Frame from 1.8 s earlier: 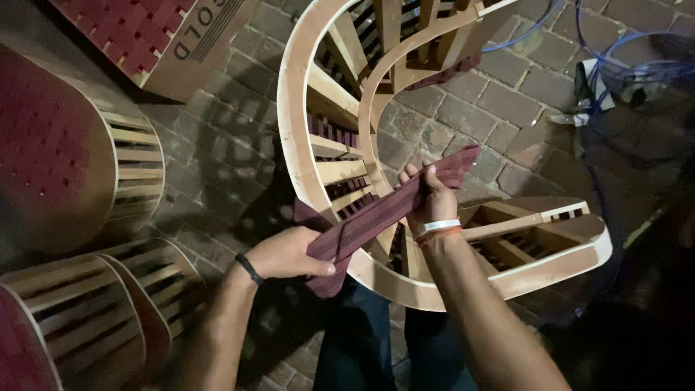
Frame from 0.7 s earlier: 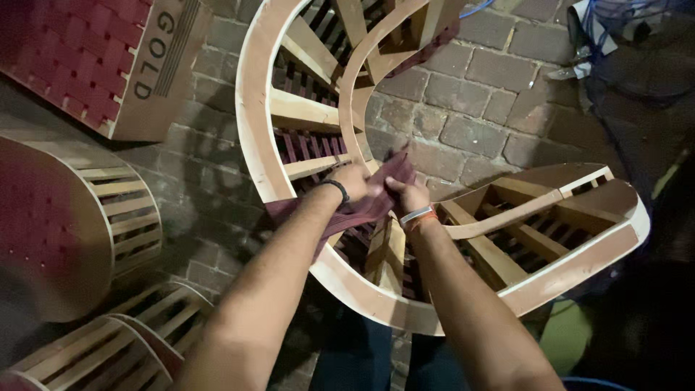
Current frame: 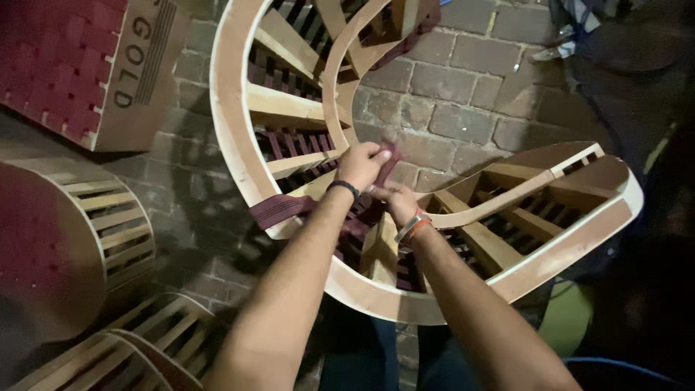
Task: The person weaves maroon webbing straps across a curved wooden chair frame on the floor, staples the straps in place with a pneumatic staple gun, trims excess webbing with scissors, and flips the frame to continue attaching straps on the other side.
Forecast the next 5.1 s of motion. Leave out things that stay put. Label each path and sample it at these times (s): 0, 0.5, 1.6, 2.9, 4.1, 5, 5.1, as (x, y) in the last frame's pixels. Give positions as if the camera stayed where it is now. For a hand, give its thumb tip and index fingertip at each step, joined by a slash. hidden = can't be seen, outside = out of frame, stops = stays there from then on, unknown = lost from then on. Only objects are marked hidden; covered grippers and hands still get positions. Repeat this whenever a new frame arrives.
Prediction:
maroon webbing strap: (299, 207) (302, 211) (290, 217) (284, 250) (281, 253) (281, 245) (276, 240)
blue pneumatic staple gun: hidden hidden hidden (413, 214) (397, 203) (405, 209) (418, 208)
left hand: (389, 155)/(385, 152) (406, 172)/(400, 164) (425, 184)/(425, 182) (371, 208)/(363, 207) (348, 194)/(345, 195) (352, 195)/(351, 201) (355, 198)/(355, 204)
right hand: (377, 183)/(371, 179) (424, 173)/(422, 167) outside (421, 209)/(402, 211) (403, 202)/(396, 200) (418, 203)/(406, 198) (429, 201)/(417, 187)

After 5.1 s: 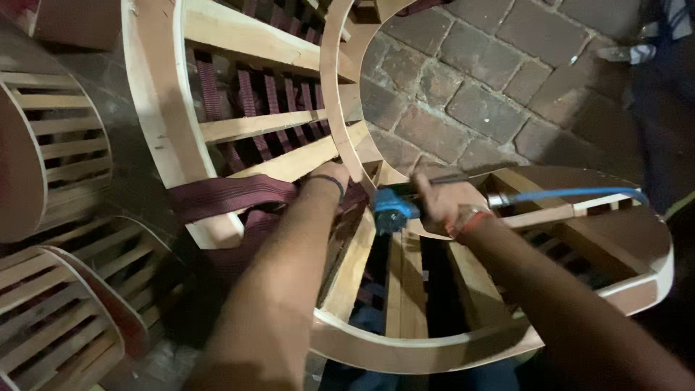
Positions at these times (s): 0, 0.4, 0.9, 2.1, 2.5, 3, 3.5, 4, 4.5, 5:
maroon webbing strap: (239, 202) (251, 201) (235, 201) (247, 205) (248, 217) (245, 238) (244, 245) (247, 249) stops
blue pneumatic staple gun: (410, 204) (441, 155) (432, 124) (402, 154) (405, 188) (387, 196) (385, 193) (377, 184) stops
left hand: (342, 173)/(341, 179) (345, 187)/(345, 182) (368, 166)/(385, 152) (370, 170)/(369, 160) (351, 158)/(351, 157) (342, 170)/(342, 164) (342, 173)/(343, 165) (332, 168)/(332, 173) stops
right hand: (426, 201)/(417, 179) (437, 184)/(452, 171) (411, 138)/(411, 132) (383, 170)/(387, 163) (418, 203)/(414, 183) (390, 212)/(392, 184) (393, 195)/(379, 185) (389, 185)/(374, 174) (396, 185)/(382, 176) (397, 188)/(388, 181)

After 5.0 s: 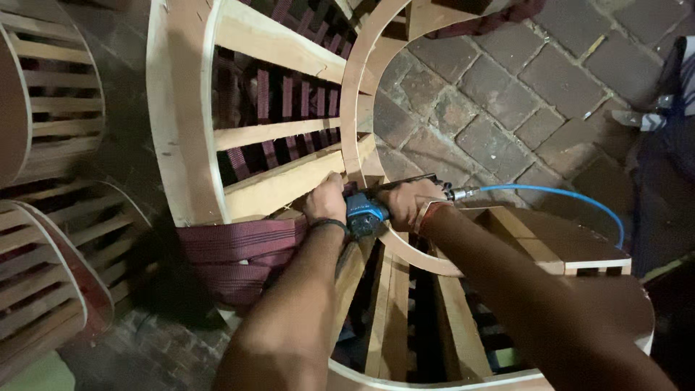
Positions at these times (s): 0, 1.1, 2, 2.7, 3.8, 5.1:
maroon webbing strap: (239, 248) (265, 234) (277, 180) (282, 261) (302, 239) (291, 207)
blue pneumatic staple gun: (380, 209) (451, 352) (386, 354) (356, 354) (295, 373) (298, 325)
left hand: (337, 183)/(336, 186) (238, 225)/(233, 197) (353, 229)/(350, 217) (326, 320)/(335, 336) (255, 281)/(275, 300) (325, 224)/(331, 221)
right hand: (397, 214)/(388, 205) (430, 386)/(447, 343) (344, 360)/(358, 355) (330, 351)/(350, 349) (261, 373)/(271, 373) (259, 317)/(268, 321)

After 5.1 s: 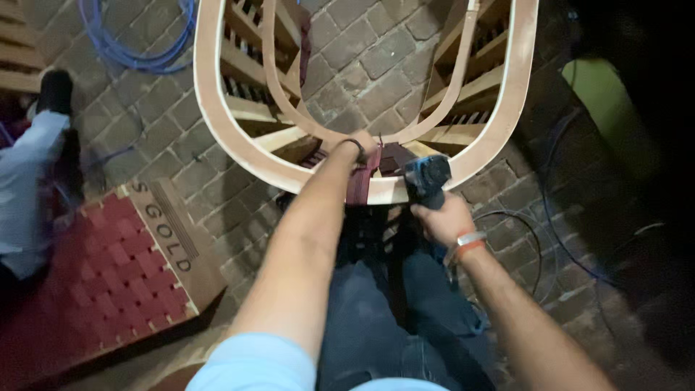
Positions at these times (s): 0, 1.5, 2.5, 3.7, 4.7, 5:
maroon webbing strap: (359, 185) (360, 187) (376, 193) (388, 184) (407, 161) (407, 161)
blue pneumatic staple gun: (429, 187) (425, 202) (427, 195) (406, 199) outside outside
left hand: (376, 163)/(378, 162) (387, 144)/(384, 151) (382, 211)/(390, 214) (386, 215)/(396, 205) (475, 91)/(474, 86) (581, 56)/(580, 49)
right hand: (415, 210)/(423, 209) (412, 222)/(420, 215) (415, 217)/(426, 210) (398, 224)/(408, 225) outside outside

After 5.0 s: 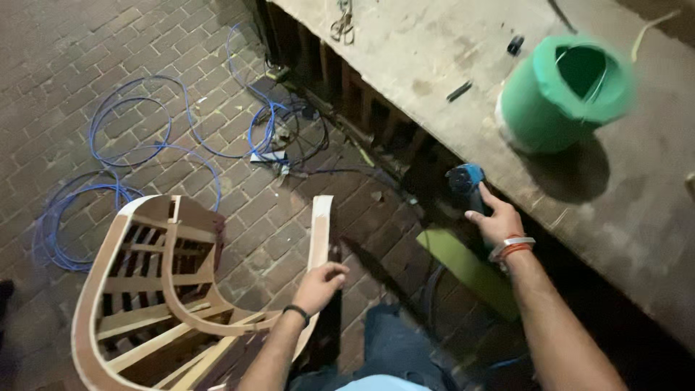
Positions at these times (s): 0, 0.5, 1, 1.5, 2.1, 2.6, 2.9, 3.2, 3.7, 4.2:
maroon webbing strap: (245, 364) (245, 364) (245, 364) (245, 364) (245, 364) (245, 364) (215, 385) (229, 384) (228, 390) outside
blue pneumatic staple gun: (471, 193) (493, 132) (518, 124) stops
large metal scissors: (344, 22) (344, 22) (344, 22) (344, 22) (346, 25) (286, 193) (289, 336) (289, 349) (273, 360) (254, 371)
left hand: (341, 277)/(343, 270) (337, 253)/(339, 249) (295, 245)/(298, 240) (291, 212)/(294, 207) (289, 239)/(288, 238) (258, 333)/(252, 336) (235, 382)/outside (243, 382)/outside outside outside
right hand: (467, 216)/(481, 183) (479, 159)/(484, 132) (449, 146)/(453, 134) (359, 69)/(360, 52) (334, 43)/(344, 44) (318, 217)/(323, 215) (315, 328)/(337, 325) (313, 329)/(339, 334) (305, 340)/(324, 341) (291, 354)/(311, 353)

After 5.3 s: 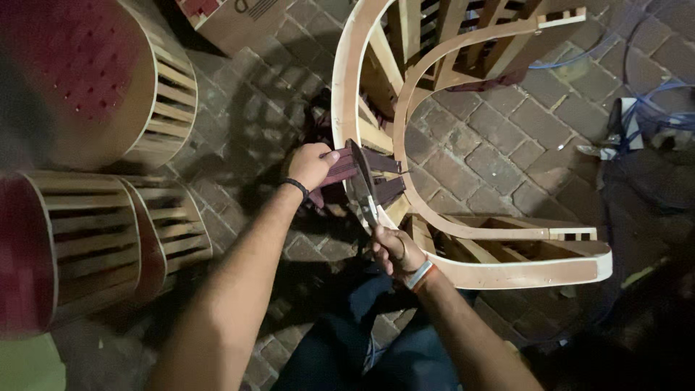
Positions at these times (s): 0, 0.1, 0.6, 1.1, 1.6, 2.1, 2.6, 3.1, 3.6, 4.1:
maroon webbing strap: (337, 169) (339, 170) (431, 259) (648, 296) (642, 310) (593, 375) (598, 384) (524, 336) (417, 364) (404, 322)
large metal scissors: (371, 206) (370, 210) outside outside outside outside outside outside hidden hidden
left hand: (337, 153)/(332, 154) (337, 155)/(333, 158) (439, 241)/(436, 248) (686, 281)/(658, 291) (676, 298)/(665, 310) (642, 382)/(613, 376) outside (529, 332)/(550, 316) (446, 364)/(452, 371) (392, 376)/(411, 377)
right hand: (376, 230)/(378, 250) (372, 233)/(378, 251) (687, 362)/(669, 365) outside outside (591, 386)/(623, 364) outside/(674, 385) outside outside outside

